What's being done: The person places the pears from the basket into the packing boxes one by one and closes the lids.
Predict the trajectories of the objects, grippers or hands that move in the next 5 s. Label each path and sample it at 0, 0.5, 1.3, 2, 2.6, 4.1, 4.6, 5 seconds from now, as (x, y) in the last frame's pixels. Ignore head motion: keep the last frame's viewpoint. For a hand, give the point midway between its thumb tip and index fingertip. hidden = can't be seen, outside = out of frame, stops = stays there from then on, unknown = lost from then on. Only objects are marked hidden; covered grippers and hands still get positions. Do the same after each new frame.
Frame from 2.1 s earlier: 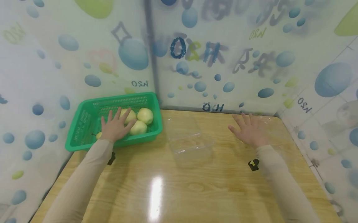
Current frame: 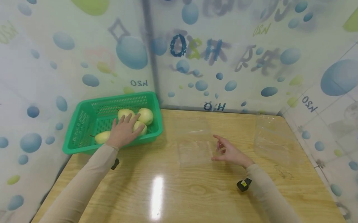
clear plastic clamshell box: (195, 143) (198, 138) (197, 135) stops
right hand: (209, 146) (212, 142) (211, 140) stops

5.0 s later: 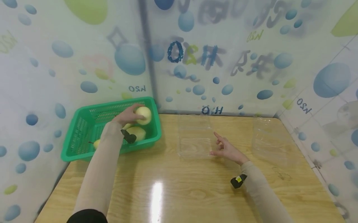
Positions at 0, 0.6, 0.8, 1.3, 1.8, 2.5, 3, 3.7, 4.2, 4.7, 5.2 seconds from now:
pale yellow pear: (143, 115) (145, 113) (146, 113) (150, 113) (154, 113) (159, 115) (163, 116) (171, 118) (178, 122) (184, 128) (190, 135)
left hand: (141, 112) (143, 109) (144, 109) (148, 109) (152, 110) (157, 112) (162, 114) (170, 117) (177, 120) (184, 126) (190, 133)

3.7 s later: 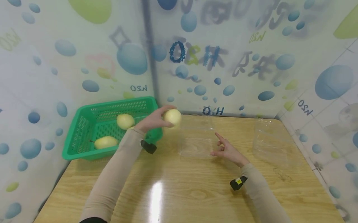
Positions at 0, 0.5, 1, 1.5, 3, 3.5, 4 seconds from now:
pale yellow pear: (172, 118) (179, 121) (185, 128) (192, 135) (202, 144) (206, 145) (207, 146)
left hand: (172, 116) (179, 120) (185, 126) (191, 133) (203, 142) (206, 145) (208, 146)

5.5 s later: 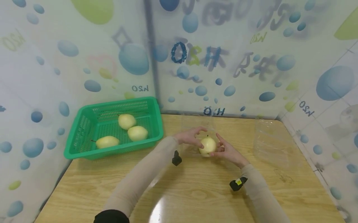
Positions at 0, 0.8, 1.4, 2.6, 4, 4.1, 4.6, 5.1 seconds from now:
left hand: (203, 139) (197, 139) (190, 134) (172, 118) (150, 111) (148, 111) (139, 111) (132, 111)

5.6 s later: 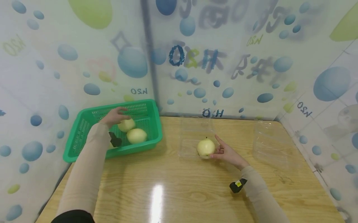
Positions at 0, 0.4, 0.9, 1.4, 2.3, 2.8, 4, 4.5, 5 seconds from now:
left hand: (125, 114) (123, 115) (123, 117) (124, 121) (124, 122) (123, 124) (122, 119) (122, 118) (125, 116)

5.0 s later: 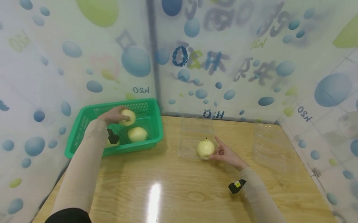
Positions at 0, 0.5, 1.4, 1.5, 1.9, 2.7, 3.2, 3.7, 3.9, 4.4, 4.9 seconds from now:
pale yellow pear: (128, 118) (130, 118) (134, 116) (134, 116) (136, 116) (139, 115) (141, 115) (145, 115) (147, 115) (152, 117) (156, 118)
left hand: (126, 115) (129, 114) (133, 113) (133, 113) (135, 112) (138, 111) (139, 112) (144, 112) (146, 113) (151, 115) (156, 117)

